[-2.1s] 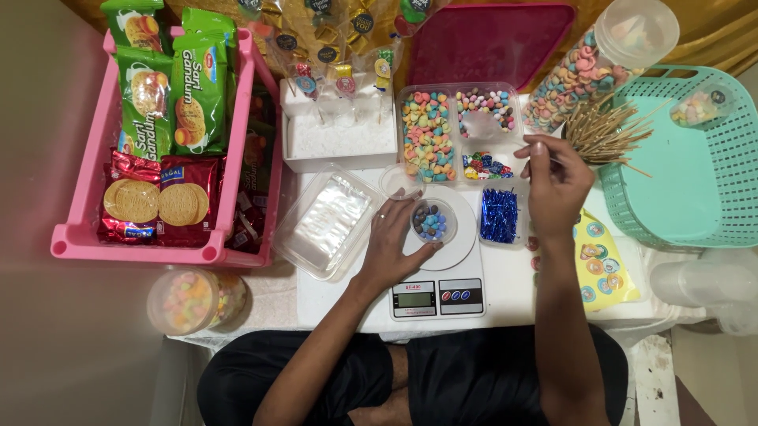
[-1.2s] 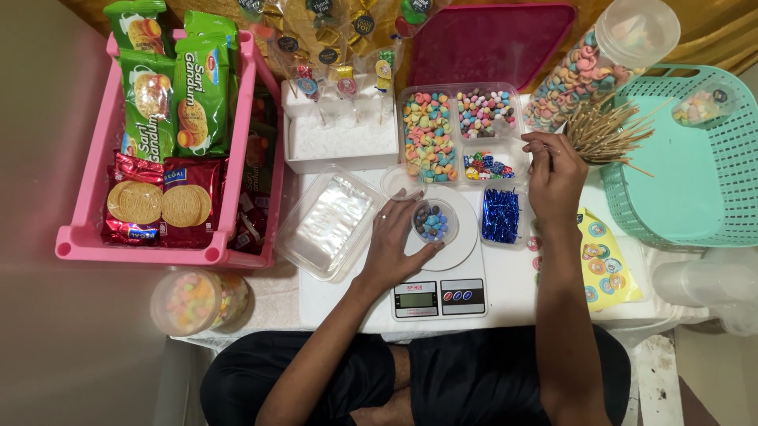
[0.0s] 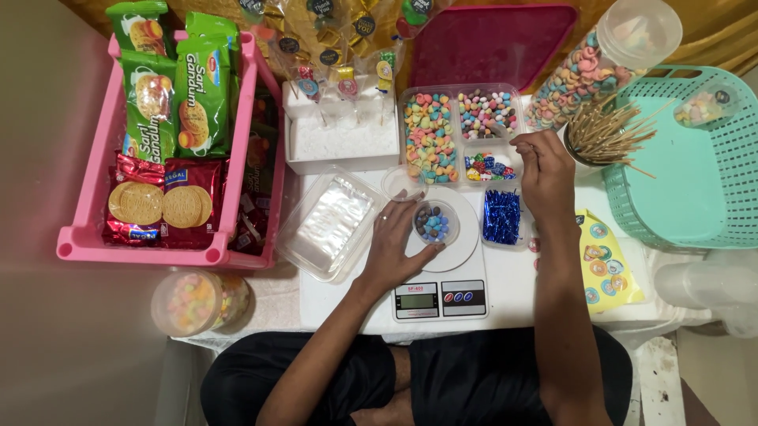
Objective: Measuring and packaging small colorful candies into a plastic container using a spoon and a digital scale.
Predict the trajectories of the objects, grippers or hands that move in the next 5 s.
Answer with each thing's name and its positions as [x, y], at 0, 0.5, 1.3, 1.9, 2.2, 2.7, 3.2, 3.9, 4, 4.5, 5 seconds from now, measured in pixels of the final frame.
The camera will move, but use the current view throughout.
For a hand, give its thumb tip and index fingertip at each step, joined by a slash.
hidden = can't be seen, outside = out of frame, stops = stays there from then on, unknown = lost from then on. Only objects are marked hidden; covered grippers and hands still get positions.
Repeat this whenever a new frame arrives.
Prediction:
clear plastic spoon: [507, 135] [501, 131] [497, 134] [495, 131] [499, 132] [490, 133] [501, 127] [505, 115] stops
right hand: [524, 137]/[510, 144] [530, 134]/[516, 133] [525, 138]/[510, 134] [516, 141]/[503, 136] [522, 141]/[507, 135] [505, 142]/[493, 138] [530, 137]/[517, 129] [516, 129]/[512, 116] [513, 130]/[510, 116] [513, 131]/[510, 118] [513, 137]/[515, 123]

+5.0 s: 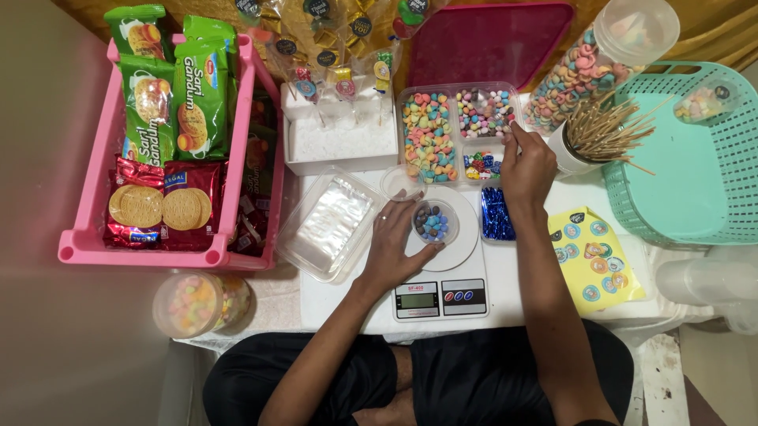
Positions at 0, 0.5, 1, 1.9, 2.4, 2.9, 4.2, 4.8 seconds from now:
clear plastic spoon: [505, 117] [503, 113] [493, 121] [468, 216] [468, 215] [467, 209] [453, 205] [447, 205]
right hand: [512, 137]/[514, 123] [517, 133]/[514, 121] [517, 141]/[509, 128] [509, 212]/[491, 205] [508, 215]/[492, 210] [511, 196]/[509, 186] [472, 204]/[463, 198] [470, 197]/[464, 195]

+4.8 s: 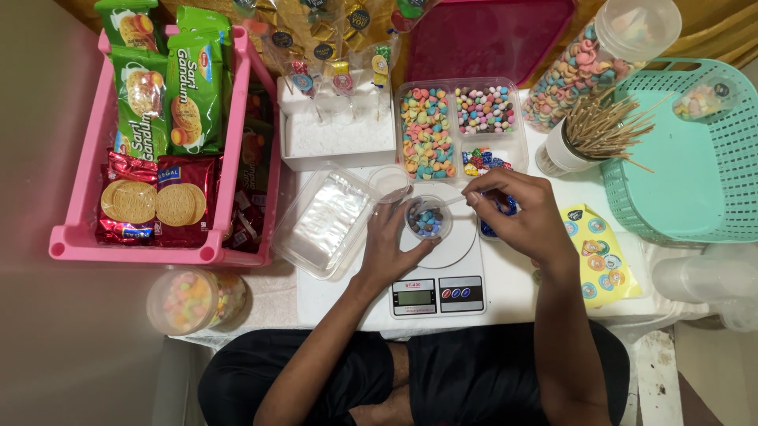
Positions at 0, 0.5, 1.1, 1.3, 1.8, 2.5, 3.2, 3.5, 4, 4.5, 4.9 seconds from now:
clear plastic spoon: [449, 202] [446, 206] [453, 207] [449, 209] [449, 208] [454, 211] [460, 211] [454, 215] [460, 215] [462, 212] [485, 164]
right hand: [472, 195]/[465, 193] [461, 204]/[455, 202] [476, 197]/[469, 195] [472, 202]/[465, 201] [470, 202]/[464, 200] [476, 203]/[472, 203] [474, 203]/[473, 205] [464, 209]/[463, 211] [475, 206]/[470, 208] [481, 201]/[475, 201] [521, 156]/[508, 156]

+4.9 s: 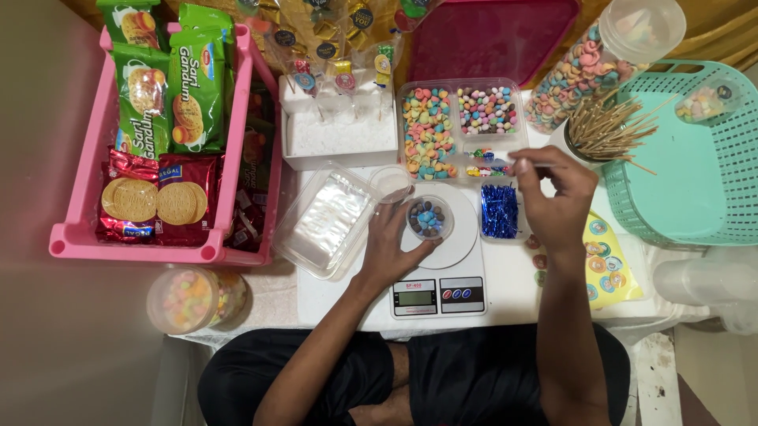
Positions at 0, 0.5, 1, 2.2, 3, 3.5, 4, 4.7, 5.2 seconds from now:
clear plastic spoon: [486, 163] [502, 116] [495, 113] [493, 113] [494, 114] [489, 113] [495, 114] [500, 113] [493, 111]
right hand: [523, 155]/[509, 155] [511, 126]/[514, 120] [501, 123]/[501, 118] [502, 122]/[499, 120] [502, 122]/[501, 118] [494, 124]/[494, 120] [504, 129]/[501, 118] [512, 129]/[506, 116] [506, 130]/[503, 118]

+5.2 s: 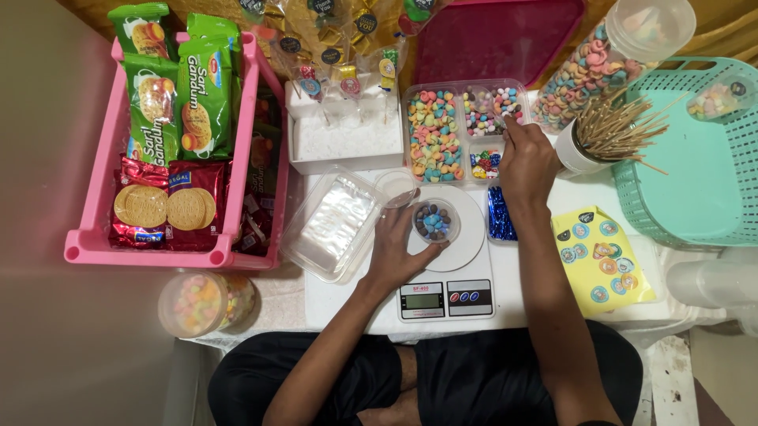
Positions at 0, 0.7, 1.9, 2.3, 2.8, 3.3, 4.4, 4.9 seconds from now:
clear plastic spoon: [496, 114] [507, 110] [475, 190] [472, 220] [474, 220] [482, 206] [462, 208] [460, 209]
right hand: [510, 132]/[507, 120] [527, 132]/[520, 118] [519, 197]/[500, 185] [519, 218]/[500, 214] [517, 218]/[500, 214] [510, 204]/[507, 191] [472, 201]/[465, 199] [480, 198]/[469, 195]

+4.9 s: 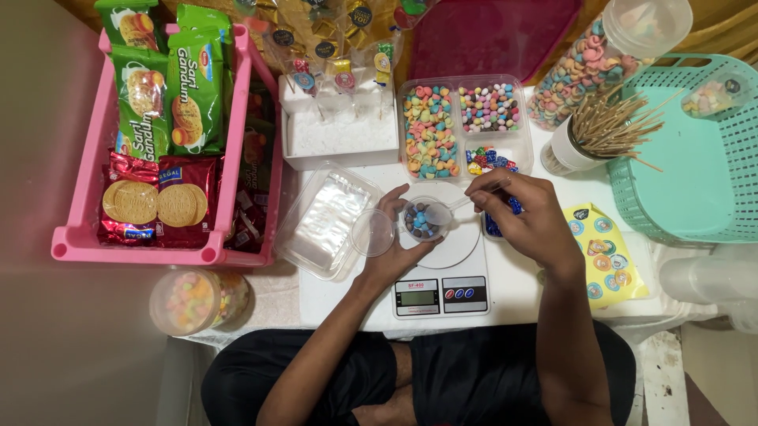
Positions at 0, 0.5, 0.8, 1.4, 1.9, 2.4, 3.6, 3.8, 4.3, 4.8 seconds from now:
clear plastic spoon: [458, 205] [454, 209] [454, 215] [455, 217] [453, 217] [457, 213] [461, 211] [460, 211] [457, 213] [492, 161]
right hand: [478, 194]/[467, 192] [471, 200]/[459, 202] [475, 204]/[463, 211] [471, 210]/[462, 216] [471, 210]/[467, 220] [477, 202]/[470, 212] [486, 193]/[476, 208] [485, 194]/[478, 210] [478, 200]/[471, 213] [531, 156]/[515, 160]

